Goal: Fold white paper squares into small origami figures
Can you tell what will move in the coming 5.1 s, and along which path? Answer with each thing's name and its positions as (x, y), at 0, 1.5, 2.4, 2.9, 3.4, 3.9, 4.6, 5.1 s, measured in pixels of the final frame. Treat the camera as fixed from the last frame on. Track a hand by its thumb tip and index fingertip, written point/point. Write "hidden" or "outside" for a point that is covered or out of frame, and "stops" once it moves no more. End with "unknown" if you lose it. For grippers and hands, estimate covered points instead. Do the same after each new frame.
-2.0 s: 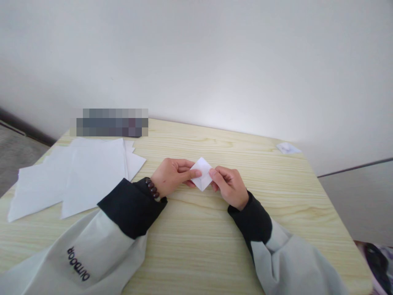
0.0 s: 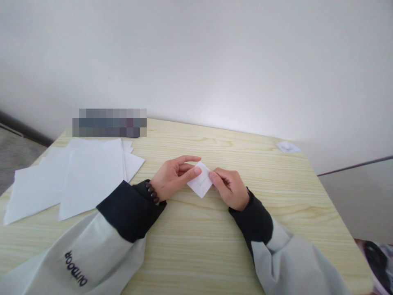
folded white origami paper: (201, 180) (202, 173) (205, 184) (201, 173) (202, 171) (201, 174) (196, 188) (198, 183)
left hand: (203, 170)/(202, 161) (202, 172)/(203, 185) (206, 185)/(199, 197) (200, 168)/(200, 184) (204, 175)/(201, 168) (200, 168)/(195, 183) (202, 172)/(199, 177) (203, 173)/(202, 172)
right hand: (210, 175)/(217, 190) (213, 171)/(218, 186) (212, 173)/(211, 180) (213, 170)/(216, 180) (215, 170)/(218, 181) (213, 172)/(214, 182) (206, 182)/(213, 192) (209, 179)/(215, 190)

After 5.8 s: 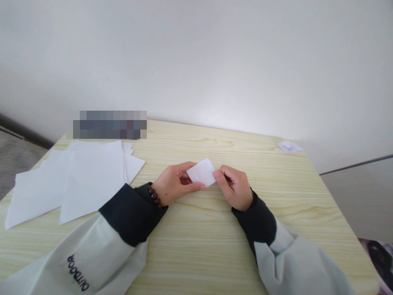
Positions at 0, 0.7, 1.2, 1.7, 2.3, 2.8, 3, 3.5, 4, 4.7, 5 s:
left hand: (207, 188)/(205, 172) (201, 187)/(208, 168) (199, 179)/(208, 170) (196, 178)/(203, 175) (198, 176)/(199, 173) (196, 173)/(195, 174) (197, 172)/(195, 175) (199, 176)/(201, 173) (199, 175)/(200, 172) (198, 173)/(199, 172) (198, 173)/(197, 173)
right hand: (215, 174)/(220, 186) (219, 169)/(226, 184) (217, 170)/(224, 184) (217, 181)/(210, 175) (215, 175)/(211, 175) (215, 172)/(213, 175) (215, 172)/(214, 174) (214, 175)/(211, 177) (212, 173)/(213, 177) (212, 174)/(207, 172) (212, 173)/(207, 172)

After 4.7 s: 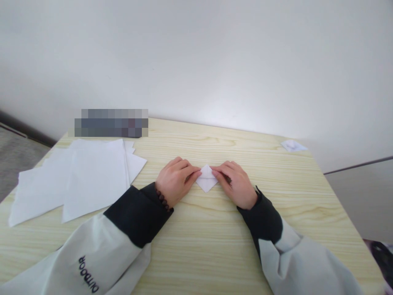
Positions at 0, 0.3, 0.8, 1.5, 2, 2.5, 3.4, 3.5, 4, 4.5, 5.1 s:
left hand: (201, 172)/(201, 171) (201, 172)/(199, 172) (203, 174)/(198, 174) (203, 172)/(197, 176) (200, 171)/(199, 170) (201, 171)/(200, 171) (205, 176)/(203, 165) (203, 174)/(203, 165) (207, 176)/(207, 175) (208, 177)/(207, 173) (206, 173)/(208, 173)
right hand: (214, 173)/(209, 171) (214, 172)/(209, 171) (216, 171)/(210, 171) (213, 173)/(212, 172) (215, 172)/(212, 170) (210, 175)/(212, 167) (211, 175)/(211, 167) (211, 174)/(212, 165) (212, 175)/(212, 175) (213, 176)/(211, 176) (217, 173)/(214, 184)

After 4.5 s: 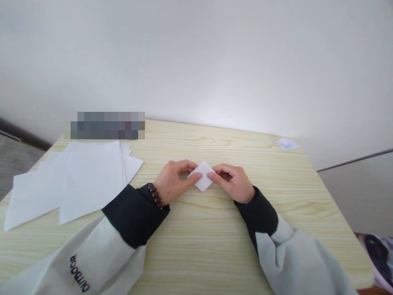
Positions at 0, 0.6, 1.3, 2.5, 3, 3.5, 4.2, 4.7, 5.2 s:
folded white origami paper: (203, 176) (204, 174) (206, 171) (202, 180) (203, 182) (202, 185) (204, 186) (204, 185) (203, 178)
left hand: (203, 176)/(203, 173) (201, 172)/(204, 172) (199, 168)/(201, 172) (197, 173)/(199, 169) (198, 176)/(199, 175) (196, 178)/(199, 178) (194, 183)/(201, 181) (199, 187)/(197, 185) (200, 178)/(199, 174)
right hand: (209, 175)/(207, 175) (212, 173)/(210, 183) (213, 172)/(210, 174) (211, 176)/(208, 174) (209, 181)/(209, 178) (210, 181)/(206, 178) (216, 185)/(206, 182) (221, 190)/(209, 181) (209, 176)/(210, 174)

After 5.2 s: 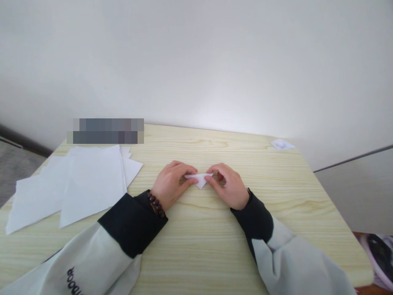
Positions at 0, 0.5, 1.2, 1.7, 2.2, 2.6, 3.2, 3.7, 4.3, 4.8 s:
folded white origami paper: (201, 179) (200, 180) (197, 178) (198, 177) (197, 175) (196, 172) (198, 185) (198, 186) (197, 180) (195, 177)
left hand: (198, 179)/(197, 176) (198, 177)/(197, 178) (197, 176)/(196, 174) (195, 174)/(194, 175) (199, 181)/(196, 184) (199, 182)/(198, 177) (197, 179)/(197, 183) (195, 177)/(197, 187) (200, 187)/(199, 176) (199, 182)/(197, 184)
right hand: (206, 177)/(207, 175) (204, 177)/(207, 181) (208, 173)/(206, 182) (210, 171)/(208, 182) (209, 173)/(207, 185) (208, 175)/(207, 184) (207, 184)/(208, 192) (204, 185)/(209, 197) (205, 182)/(207, 195) (205, 184)/(210, 195)

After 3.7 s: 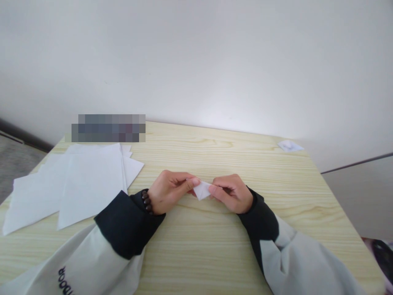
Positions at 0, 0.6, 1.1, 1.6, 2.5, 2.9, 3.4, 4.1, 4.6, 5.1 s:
folded white origami paper: (202, 189) (201, 182) (199, 180) (201, 182) (201, 184) (201, 187) (201, 188) (203, 185) (202, 179) (200, 176)
left hand: (200, 180)/(201, 190) (205, 191)/(203, 178) (204, 185)/(201, 186) (205, 189)/(203, 188) (203, 180)/(206, 172) (204, 184)/(208, 176) (203, 185)/(208, 177) (199, 188)/(207, 177) (199, 184)/(197, 172) (198, 180)/(201, 165)
right hand: (209, 189)/(213, 201) (210, 185)/(211, 198) (209, 187)/(215, 199) (208, 191)/(211, 197) (205, 191)/(205, 195) (204, 194)/(206, 199) (205, 194)/(207, 199) (208, 185)/(212, 192) (209, 182)/(210, 183) (205, 186)/(205, 179)

